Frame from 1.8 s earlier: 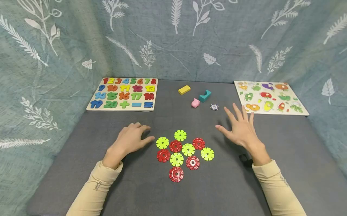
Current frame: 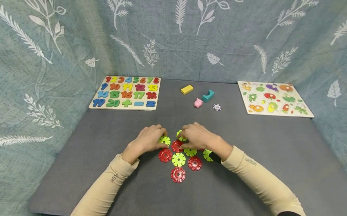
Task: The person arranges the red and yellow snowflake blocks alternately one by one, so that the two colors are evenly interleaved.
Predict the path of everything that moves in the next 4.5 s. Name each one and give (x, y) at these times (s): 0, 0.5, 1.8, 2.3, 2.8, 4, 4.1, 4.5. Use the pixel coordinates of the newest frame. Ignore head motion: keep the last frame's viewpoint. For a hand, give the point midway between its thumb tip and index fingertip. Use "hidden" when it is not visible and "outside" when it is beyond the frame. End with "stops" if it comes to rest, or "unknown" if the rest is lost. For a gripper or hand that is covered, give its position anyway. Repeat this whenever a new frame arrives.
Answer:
red snowflake block: (177, 146) (177, 146) (177, 146) (180, 147) (178, 147) (162, 132) (157, 129) (149, 122)
left hand: (161, 141) (161, 141) (171, 145) (171, 146) (171, 148) (158, 133) (152, 129) (145, 124)
right hand: (172, 143) (171, 146) (175, 137) stops

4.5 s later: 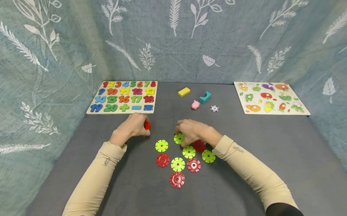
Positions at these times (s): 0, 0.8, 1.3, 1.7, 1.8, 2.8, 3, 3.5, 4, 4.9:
red snowflake block: (147, 125) (141, 123) (142, 123) (141, 123) stops
yellow snowflake block: (179, 139) (178, 139) (178, 140) (178, 139) (178, 138) (177, 144) (177, 144) (175, 140) (164, 130) (150, 123)
left hand: (143, 127) (138, 124) stops
right hand: (172, 139) (171, 140) (171, 140) (171, 139) (171, 138) (169, 144) (170, 144) (168, 141) (157, 131) (144, 123)

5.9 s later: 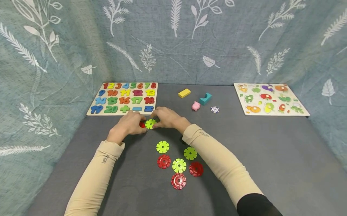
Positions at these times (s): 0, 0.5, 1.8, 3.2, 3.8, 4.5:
red snowflake block: (198, 149) (198, 149) (198, 146) (194, 143) (184, 131) (166, 125)
right hand: (146, 122) (152, 123) (187, 144) (186, 143) (176, 131) (160, 125)

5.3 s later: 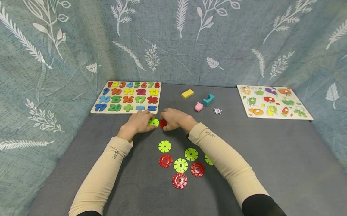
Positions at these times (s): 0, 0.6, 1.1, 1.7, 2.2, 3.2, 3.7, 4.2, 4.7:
yellow snowflake block: (191, 154) (191, 154) (191, 154) (191, 154) (191, 154) (189, 156) (189, 157) (189, 154) (188, 142)
left hand: (149, 123) (149, 123) (150, 123) (159, 123) stops
right hand: (157, 123) (157, 123) (158, 121) (163, 122) (169, 133) (182, 155) (182, 157) (183, 154) (181, 143)

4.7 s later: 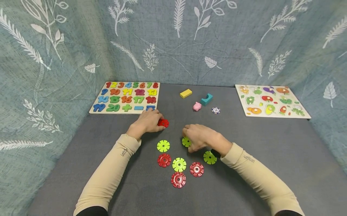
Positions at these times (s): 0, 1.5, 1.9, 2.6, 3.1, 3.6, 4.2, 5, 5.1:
yellow snowflake block: (187, 142) (173, 123) stops
left hand: (157, 123) (158, 124) (158, 124) (165, 121) (169, 123) stops
right hand: (179, 142) (167, 123) (167, 123) (171, 122) (178, 121) (190, 136) (189, 164) (190, 171) (190, 172)

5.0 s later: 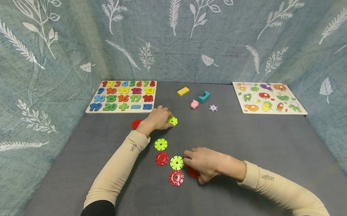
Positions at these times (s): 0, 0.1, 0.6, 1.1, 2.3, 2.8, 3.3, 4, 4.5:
red snowflake block: (193, 172) (193, 172) (193, 172) (191, 160) (186, 123) (183, 121) stops
right hand: (187, 170) (187, 170) (187, 170) (185, 159) (178, 124) (175, 122) (174, 122) (173, 122) (178, 121)

